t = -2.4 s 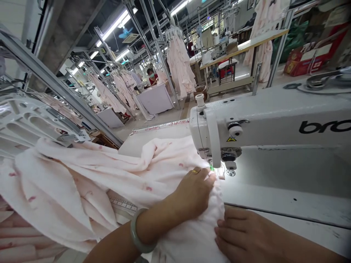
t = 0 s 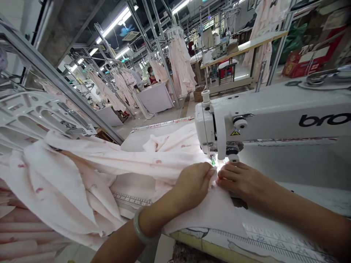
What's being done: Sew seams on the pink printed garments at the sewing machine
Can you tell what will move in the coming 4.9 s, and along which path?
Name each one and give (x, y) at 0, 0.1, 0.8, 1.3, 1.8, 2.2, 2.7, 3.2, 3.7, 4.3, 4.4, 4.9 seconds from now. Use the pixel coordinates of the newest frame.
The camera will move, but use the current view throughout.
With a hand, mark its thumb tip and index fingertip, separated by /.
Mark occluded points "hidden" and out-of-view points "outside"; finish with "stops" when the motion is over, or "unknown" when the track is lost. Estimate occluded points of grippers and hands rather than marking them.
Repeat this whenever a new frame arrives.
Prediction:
pink printed garment: (167, 162) (167, 163) (169, 163) (170, 163) (169, 155) (169, 154) (169, 159) (167, 156) (167, 157) (166, 153) stops
left hand: (210, 170)/(204, 180) (216, 181)/(213, 183) (211, 184)/(218, 187) (210, 187)/(220, 184) (207, 171)/(214, 172) (206, 170)/(209, 172) (212, 187)/(213, 190) (205, 180)/(214, 173) (213, 183)/(211, 186) (210, 177)/(211, 178) (212, 176)/(211, 179) (214, 180)/(214, 184)
right hand: (223, 181)/(218, 188) (225, 185)/(220, 192) (225, 195)/(233, 205) (228, 183)/(219, 182) (226, 179)/(214, 171) (227, 179)/(217, 177) (224, 206)/(217, 213) (223, 202)/(206, 191) (226, 202)/(215, 203) (227, 182)/(215, 184) (226, 180)/(217, 184) (225, 182)/(221, 190)

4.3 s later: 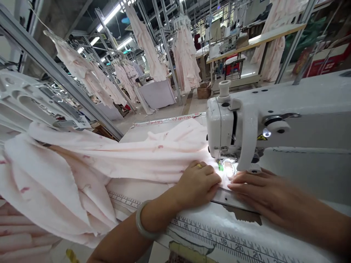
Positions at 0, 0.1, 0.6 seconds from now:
right hand: (238, 193)/(223, 192) (238, 190)/(225, 192) (236, 192)/(230, 199)

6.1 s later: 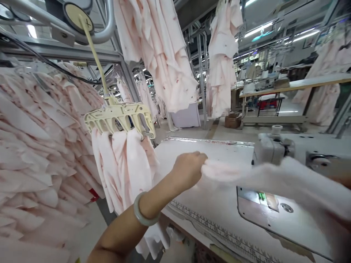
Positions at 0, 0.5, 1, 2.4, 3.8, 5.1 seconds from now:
small pink ruffled fabric piece: (269, 175) (206, 206) (204, 206) (206, 206) (206, 206) (225, 219)
left hand: (195, 164)/(203, 165) (192, 188)/(204, 192) (235, 190)/(243, 187) (249, 198)/(257, 199) (242, 193)/(260, 201) (262, 215)/(251, 200)

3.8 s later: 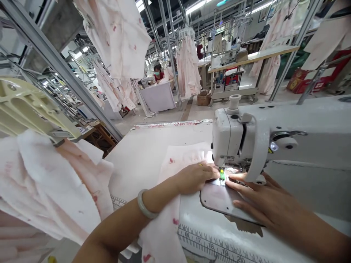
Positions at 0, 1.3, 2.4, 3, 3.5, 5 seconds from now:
small pink ruffled fabric piece: (170, 201) (187, 213) (182, 212) (182, 205) (180, 194) (181, 176)
left hand: (205, 176)/(220, 180) (220, 199)/(212, 184) (214, 193)/(223, 188) (214, 188)/(222, 186) (213, 188)/(222, 184) (206, 181)/(219, 179)
right hand: (235, 200)/(224, 186) (231, 201)/(226, 193) (233, 203)/(221, 190) (231, 202)/(221, 192) (238, 202)/(223, 192) (235, 197)/(225, 187)

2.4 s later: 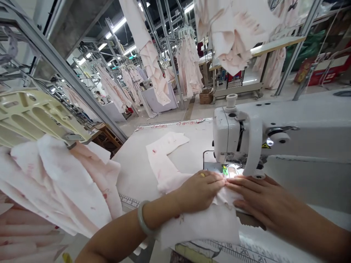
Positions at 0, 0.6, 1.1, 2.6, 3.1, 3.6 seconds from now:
small pink ruffled fabric piece: (186, 208) (186, 202) (184, 191) (185, 174) (187, 179) (203, 204)
left hand: (217, 190)/(227, 185) (217, 186)/(226, 183) (217, 185)/(225, 181) (209, 179)/(223, 176) (172, 160)/(170, 157) (217, 247)/(210, 225)
right hand: (236, 199)/(224, 187) (234, 198)/(225, 189) (240, 198)/(226, 189) (239, 193)/(229, 184) (240, 195)/(230, 188) (229, 222)/(212, 198)

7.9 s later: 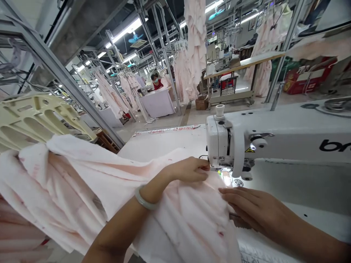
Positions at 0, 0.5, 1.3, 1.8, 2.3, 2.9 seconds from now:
left hand: (203, 176)/(204, 175) (217, 185)/(214, 183) (218, 187)/(215, 183) (213, 184)/(213, 183) (211, 176)/(211, 179) (218, 225)/(224, 209)
right hand: (234, 204)/(222, 196) (232, 208)/(222, 209) (231, 206)/(219, 194) (230, 204)/(221, 194) (232, 201)/(219, 187) (238, 246)/(228, 246)

